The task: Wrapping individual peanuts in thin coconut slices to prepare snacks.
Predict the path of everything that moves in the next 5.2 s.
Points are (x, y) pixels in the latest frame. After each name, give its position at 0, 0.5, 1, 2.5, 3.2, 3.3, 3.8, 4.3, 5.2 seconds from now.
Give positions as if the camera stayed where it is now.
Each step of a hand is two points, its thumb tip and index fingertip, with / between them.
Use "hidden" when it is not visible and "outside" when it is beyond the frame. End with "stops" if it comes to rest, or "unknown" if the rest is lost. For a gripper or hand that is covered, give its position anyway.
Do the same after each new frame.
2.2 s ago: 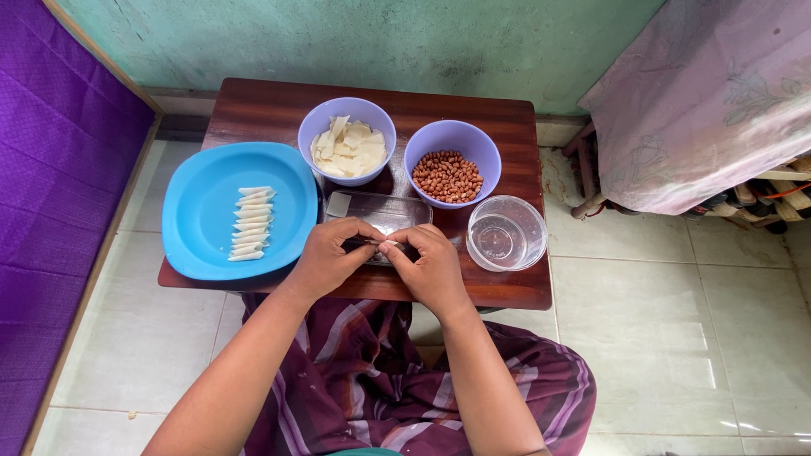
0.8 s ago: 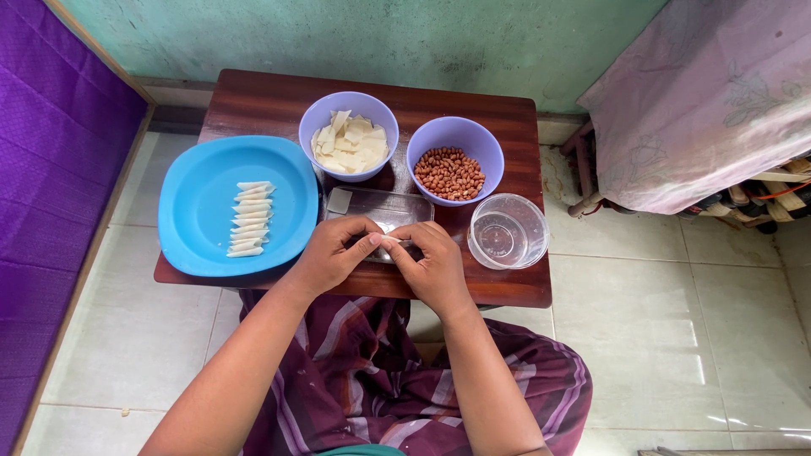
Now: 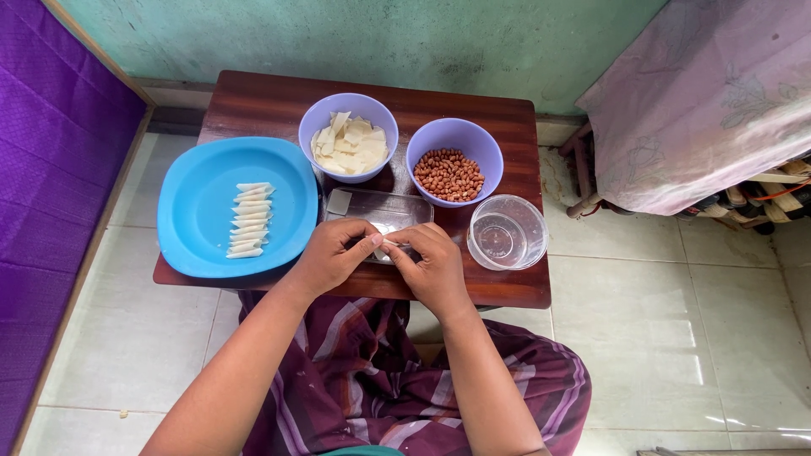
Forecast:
left hand: (378, 233)/(380, 250) (378, 237)/(380, 251) (380, 239)/(382, 245) (381, 241)/(384, 235) stops

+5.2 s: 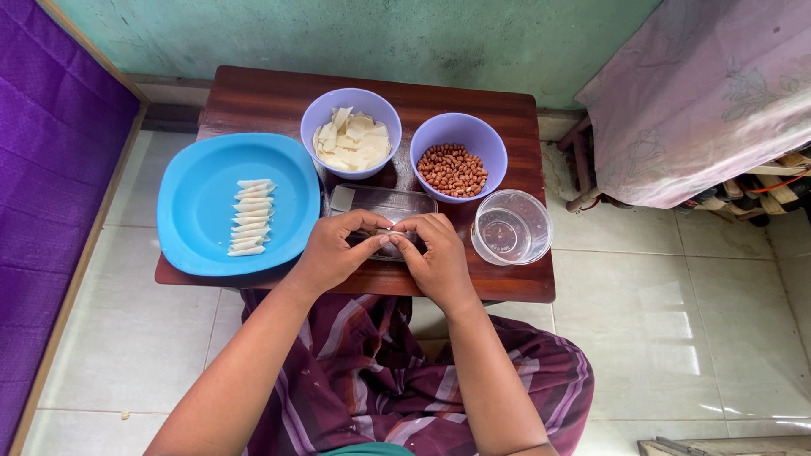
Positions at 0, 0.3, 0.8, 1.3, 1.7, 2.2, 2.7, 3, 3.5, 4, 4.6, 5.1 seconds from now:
rolled white coconut slice: (392, 232) (390, 232) (391, 231) (390, 233) (393, 236) (392, 235) (389, 235) (391, 237) (391, 239) (357, 256) (243, 256) (248, 255)
left hand: (385, 238)/(389, 227) (386, 242)/(388, 229) (385, 238)/(388, 229) (386, 237)/(388, 231) (387, 239)/(390, 233) (386, 239)/(386, 234) (384, 238)/(385, 233) (386, 242)/(386, 235) (384, 238)/(389, 240) (348, 260)/(349, 257) (234, 259)/(240, 254) (231, 261)/(242, 258)
right hand: (392, 234)/(394, 232) (392, 233)/(394, 232) (391, 235)/(391, 231) (391, 235)/(394, 233) (391, 238)/(394, 235) (390, 242)/(394, 234) (391, 239)/(393, 234) (393, 239)/(395, 232) (395, 239)/(393, 236) (362, 259)/(359, 254) (252, 259)/(243, 251) (260, 256)/(254, 254)

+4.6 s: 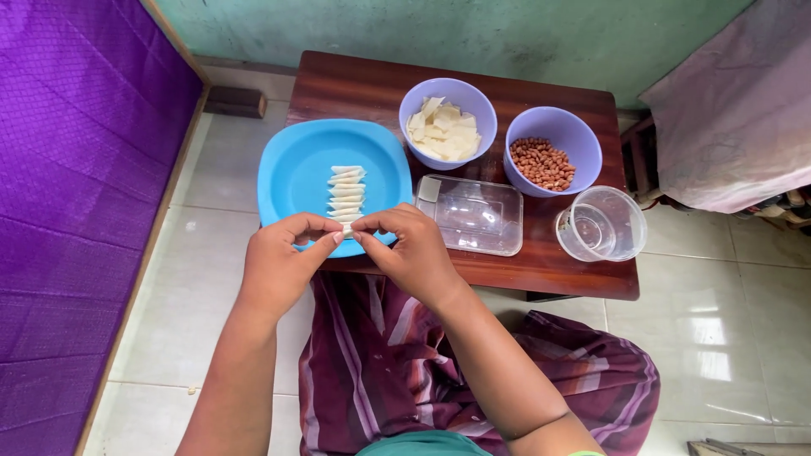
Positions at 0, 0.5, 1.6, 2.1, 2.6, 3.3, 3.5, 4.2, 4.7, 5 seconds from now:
left hand: (337, 234)/(341, 230) (331, 237)/(338, 234) (328, 237)/(333, 233) (351, 241)/(344, 231) (443, 285)/(444, 267) (486, 309)/(491, 253) (473, 265)/(474, 214) (433, 129)/(430, 124) stops
right hand: (361, 235)/(354, 227) (358, 233)/(353, 231) (359, 229)/(359, 227) (372, 237)/(369, 228) (482, 282)/(491, 255) (514, 310)/(535, 271) (521, 301)/(526, 277) (463, 131)/(453, 97) (456, 131)/(445, 90) (457, 131)/(446, 91)

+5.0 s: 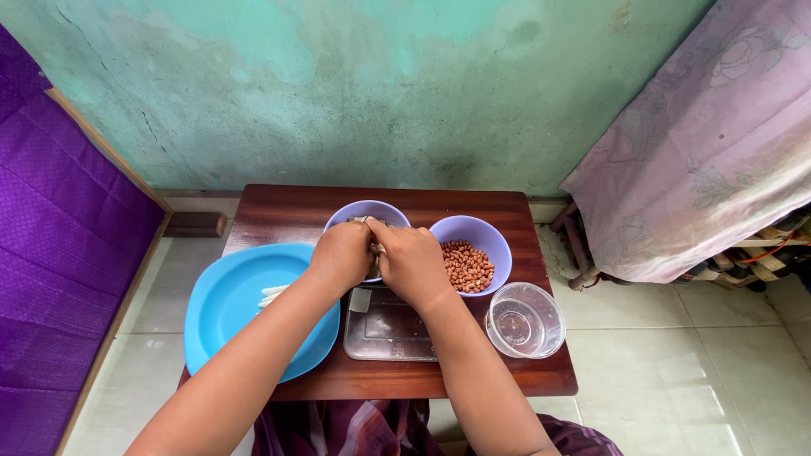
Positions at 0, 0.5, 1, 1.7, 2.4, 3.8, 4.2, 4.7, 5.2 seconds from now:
thin flat coconut slice: hidden (376, 237) (367, 238) (362, 266) (413, 351) (416, 340) stops
left hand: (368, 250)/(365, 246) (367, 240)/(366, 236) (357, 246)/(356, 239) (354, 274)/(352, 264) (403, 352)/(411, 333) (405, 341)/(408, 337) stops
right hand: (385, 252)/(369, 220) (383, 254)/(373, 205) (369, 252)/(369, 224) (368, 266)/(365, 256) (423, 354)/(417, 343) (425, 342)/(424, 340) stops

